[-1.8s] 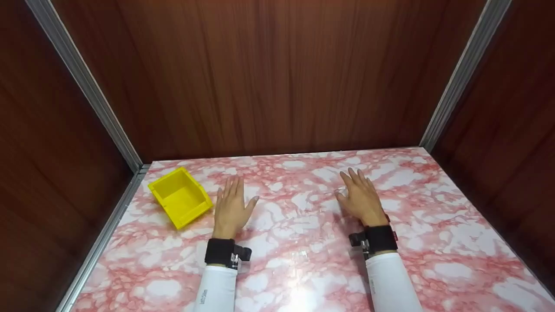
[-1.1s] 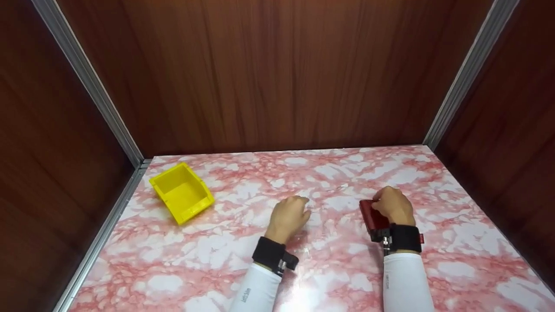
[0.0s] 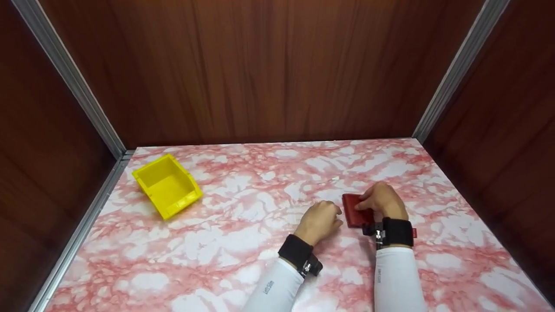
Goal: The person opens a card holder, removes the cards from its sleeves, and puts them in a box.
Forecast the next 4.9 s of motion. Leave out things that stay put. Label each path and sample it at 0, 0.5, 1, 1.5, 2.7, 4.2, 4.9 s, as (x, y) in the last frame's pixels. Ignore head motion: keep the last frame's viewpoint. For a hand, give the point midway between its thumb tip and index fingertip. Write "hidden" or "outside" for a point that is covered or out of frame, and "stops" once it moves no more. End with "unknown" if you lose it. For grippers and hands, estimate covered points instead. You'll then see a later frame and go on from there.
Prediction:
red card holder: (358, 211) (357, 210) (350, 210) (336, 211) (287, 218) (283, 221) (282, 220)
left hand: (343, 216) (358, 216) (349, 215) (334, 214) (286, 223) (273, 212) (275, 215)
right hand: (362, 201) (362, 204) (354, 203) (339, 202) (293, 215) (289, 209) (287, 212)

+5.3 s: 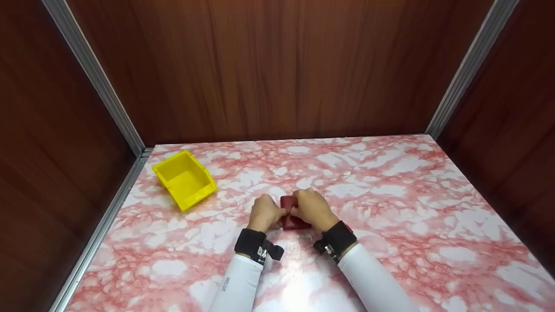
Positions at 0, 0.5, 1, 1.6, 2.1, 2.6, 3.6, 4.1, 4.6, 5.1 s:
red card holder: (295, 213) (295, 213) (295, 213) (296, 212) (295, 212) (295, 212) (307, 207) (306, 207) (300, 211) (294, 212)
left hand: (286, 210) (287, 210) (288, 210) (288, 210) (289, 210) (289, 210) (308, 205) (310, 206) (305, 202) (289, 202)
right hand: (301, 205) (300, 204) (301, 204) (312, 197) (330, 204) (323, 207) stops

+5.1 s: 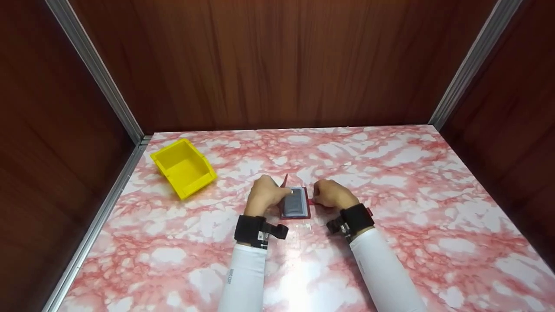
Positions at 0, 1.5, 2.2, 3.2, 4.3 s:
red card holder: (294, 202) (282, 203) stops
left hand: (289, 192) (259, 200) (273, 199) (274, 199) (281, 195)
right hand: (319, 198) (320, 198) (319, 198) (320, 196) (303, 199)

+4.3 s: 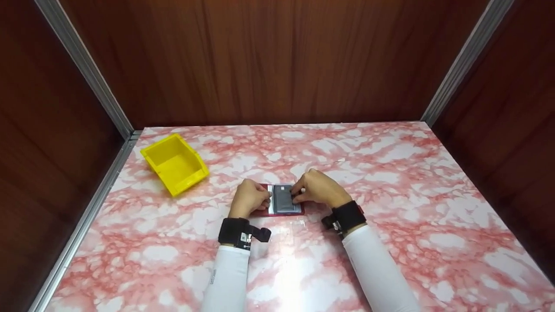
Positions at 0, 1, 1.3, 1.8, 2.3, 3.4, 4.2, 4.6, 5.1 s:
black card with chip: (284, 198) (281, 199) (279, 198) (279, 198) (276, 198) (276, 197) (273, 196) (271, 195) (268, 193)

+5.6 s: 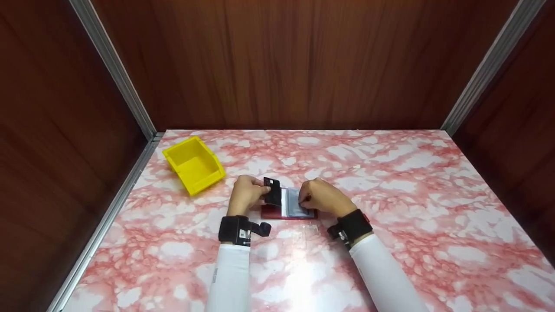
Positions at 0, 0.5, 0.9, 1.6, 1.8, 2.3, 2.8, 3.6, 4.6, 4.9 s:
black card with chip: (272, 192) (236, 181) (200, 172) (199, 167) (201, 168) (201, 167) (205, 171) (214, 176) stops
yellow plastic bin: (193, 165) (193, 165) (193, 165) (193, 165) (193, 165) (193, 165) (193, 165) (201, 173) stops
left hand: (272, 186) (236, 174) (199, 162) (199, 159) (201, 161) (200, 160) (204, 165) (213, 169) stops

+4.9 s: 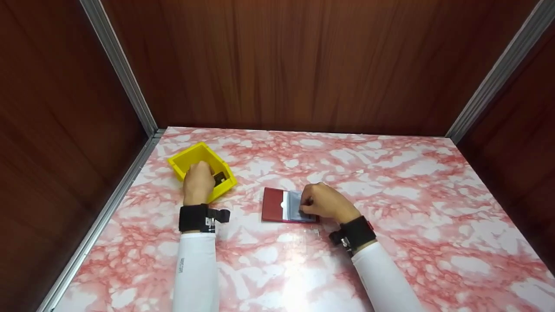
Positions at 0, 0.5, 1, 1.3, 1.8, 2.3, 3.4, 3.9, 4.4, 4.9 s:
left hand: (216, 172) (230, 160) (279, 185) (282, 198) (281, 200) (281, 200) (280, 200) (279, 198) (275, 185) (281, 187)
right hand: (305, 206) (306, 204) (313, 199) (311, 203) (310, 203) (304, 204) (292, 207) (291, 202) (288, 212) (289, 212)

